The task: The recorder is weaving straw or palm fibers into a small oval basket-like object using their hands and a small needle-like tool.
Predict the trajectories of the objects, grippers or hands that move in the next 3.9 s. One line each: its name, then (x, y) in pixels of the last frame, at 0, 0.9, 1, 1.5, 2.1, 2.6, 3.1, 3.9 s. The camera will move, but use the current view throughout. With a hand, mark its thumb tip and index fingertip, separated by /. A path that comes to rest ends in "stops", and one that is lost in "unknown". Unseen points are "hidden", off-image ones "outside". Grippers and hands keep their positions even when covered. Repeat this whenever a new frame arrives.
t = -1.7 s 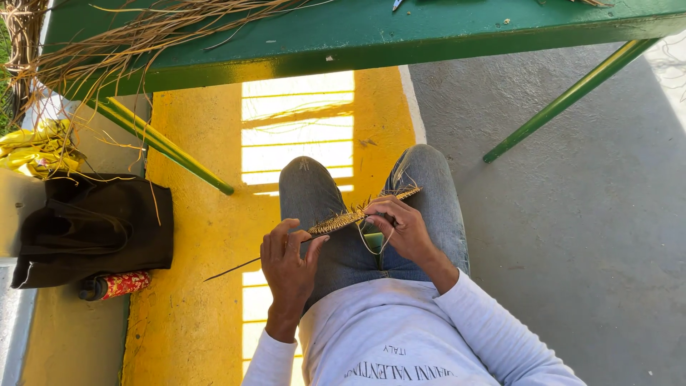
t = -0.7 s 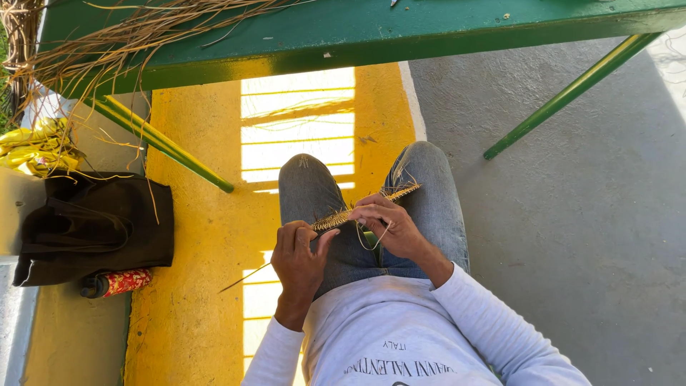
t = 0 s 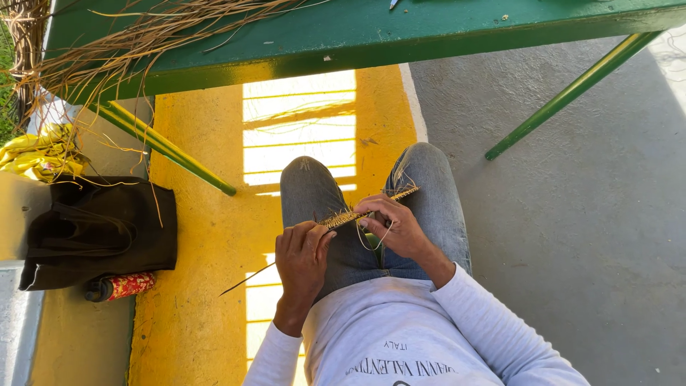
oval woven straw piece: (354, 214) (360, 200) stops
left hand: (335, 235)/(325, 230) (338, 201)/(338, 193) (337, 195)/(336, 189) (340, 198)/(336, 191) (336, 202)/(334, 193) (336, 204)/(335, 195) (338, 205)/(336, 195) (334, 195)/(334, 188)
right hand: (364, 224)/(358, 209) (356, 199)/(355, 191) (350, 202)/(350, 184) (356, 174)/(358, 168) (352, 174)/(347, 170) (348, 182)/(345, 182) (346, 186)/(342, 194) (342, 199)/(344, 190)

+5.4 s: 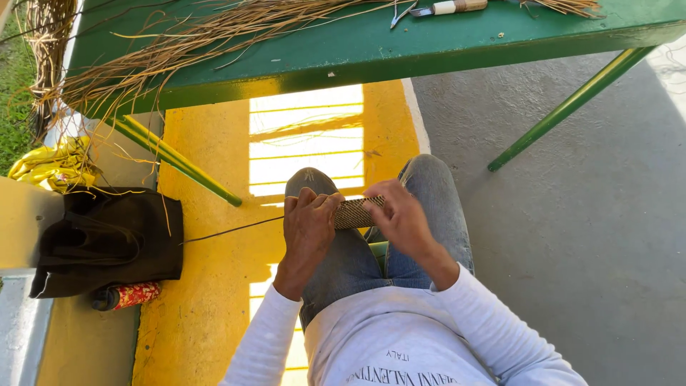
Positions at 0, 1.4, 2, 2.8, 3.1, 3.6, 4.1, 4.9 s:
right hand: (372, 198)/(375, 190) (355, 185)/(352, 179) (355, 186)/(350, 180) (348, 193)/(345, 195) (353, 198)/(349, 175) (342, 211)/(343, 202) (367, 204)/(366, 201) (346, 195)/(341, 192)

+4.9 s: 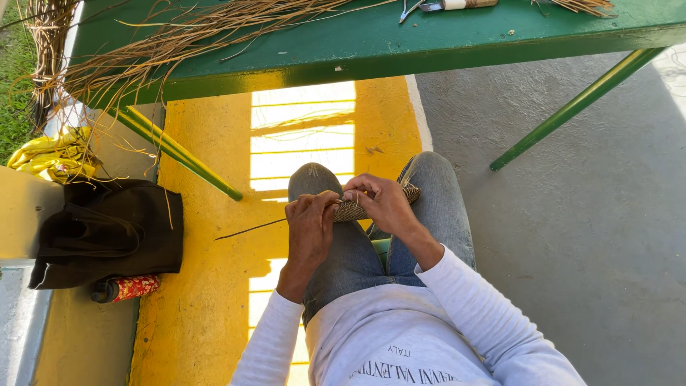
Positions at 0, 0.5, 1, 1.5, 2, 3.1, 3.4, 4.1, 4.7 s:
blue-handled needle tool: hidden hidden hidden hidden (387, 223) (393, 239) (394, 244) (394, 241) hidden
left hand: (338, 207)/(336, 195) (339, 209)/(339, 199) (334, 201)/(336, 193) (338, 206)/(337, 197) (339, 206)/(345, 193) (344, 213)/(345, 200) (346, 215)/(344, 206) (350, 217)/(347, 209) (342, 204)/(342, 194)
right hand: (350, 192)/(346, 188) (346, 195)/(343, 195) (356, 199)/(347, 175) (357, 191)/(355, 190) (364, 181)/(368, 172) (355, 198)/(352, 196) (354, 202)/(351, 206) (354, 204)/(354, 210) (363, 208)/(363, 200)

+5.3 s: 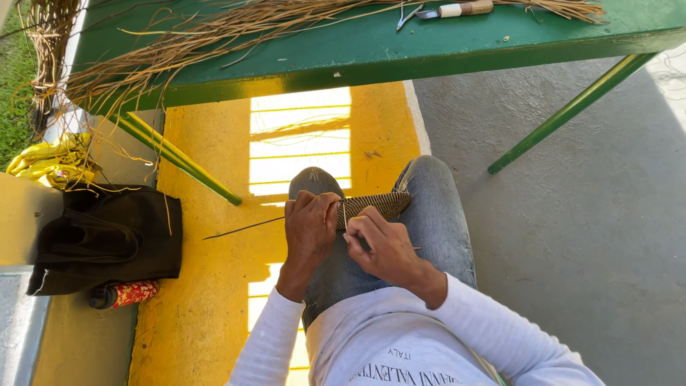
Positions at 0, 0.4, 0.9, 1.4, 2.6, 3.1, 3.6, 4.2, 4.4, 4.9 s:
oval woven straw piece: (362, 208) (360, 213) (361, 214) (359, 215) (366, 214) (394, 195) (406, 191) (418, 195) (422, 194) (423, 192)
blue-handled needle tool: hidden hidden hidden hidden (403, 274) (403, 263) (403, 252) (427, 260) (421, 233) (419, 231)
left hand: (337, 205)/(336, 198) (337, 209)/(338, 200) (341, 210)/(342, 202) (341, 213)/(341, 203) (347, 223)/(341, 218) (372, 210)/(364, 208) (387, 213)/(379, 212) (411, 227)/(406, 224) (410, 222)/(403, 217) (411, 219)/(405, 215)
right hand: (349, 234)/(352, 225) (351, 206)/(351, 198) (357, 184)/(362, 162) (356, 192)/(351, 187) (380, 233)/(383, 216) (394, 232)/(390, 216) (402, 229)/(393, 219) (428, 235)/(418, 223) (422, 239)/(417, 217) (417, 239)/(416, 216)

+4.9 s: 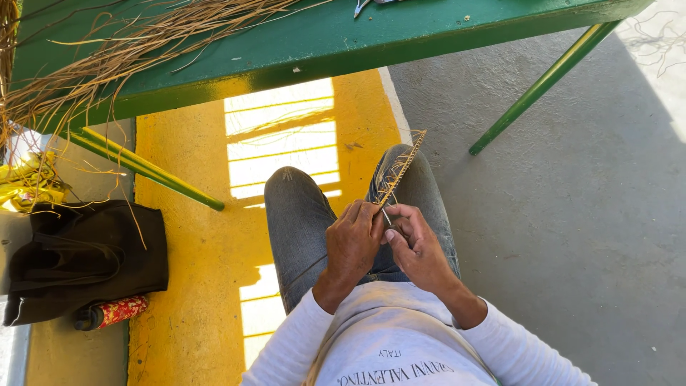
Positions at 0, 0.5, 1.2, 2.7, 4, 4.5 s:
oval woven straw piece: (391, 186) (392, 181) (382, 188) (333, 218) (335, 210) (337, 211)
left hand: (381, 214)/(375, 211) (375, 208)/(368, 206) (353, 200)/(347, 199) (317, 212)/(306, 210) (322, 203)/(319, 195) (326, 207)/(322, 198)
right hand: (390, 233)/(388, 210) (387, 228)/(382, 204) (382, 229)/(376, 209) (338, 213)/(339, 206) (332, 184)/(326, 175) (340, 184)/(339, 179)

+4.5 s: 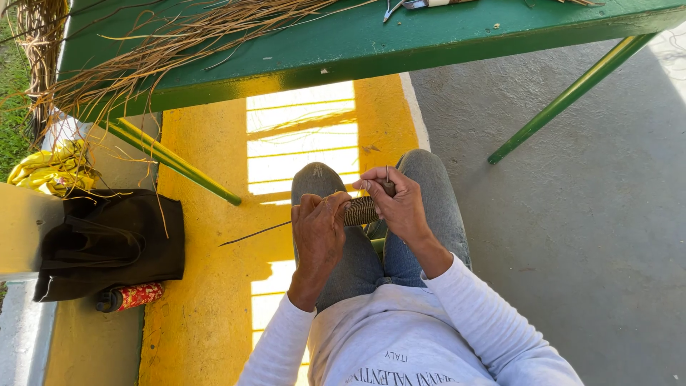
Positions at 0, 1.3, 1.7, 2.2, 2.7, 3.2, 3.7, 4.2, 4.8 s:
left hand: (350, 205)/(348, 195) (342, 203)/(340, 196) (339, 202)/(337, 197) (339, 206)/(337, 201) (344, 206)/(338, 201) (334, 209)/(335, 203) (338, 214)/(336, 203) (337, 214)/(337, 190) (333, 212)/(342, 189)
right hand: (365, 182)/(364, 178) (348, 208)/(348, 200) (352, 214)/(354, 201) (355, 192)/(358, 189) (346, 194)/(341, 184) (353, 193)/(347, 186) (351, 194)/(346, 187) (349, 198)/(343, 194) (347, 213)/(346, 206)

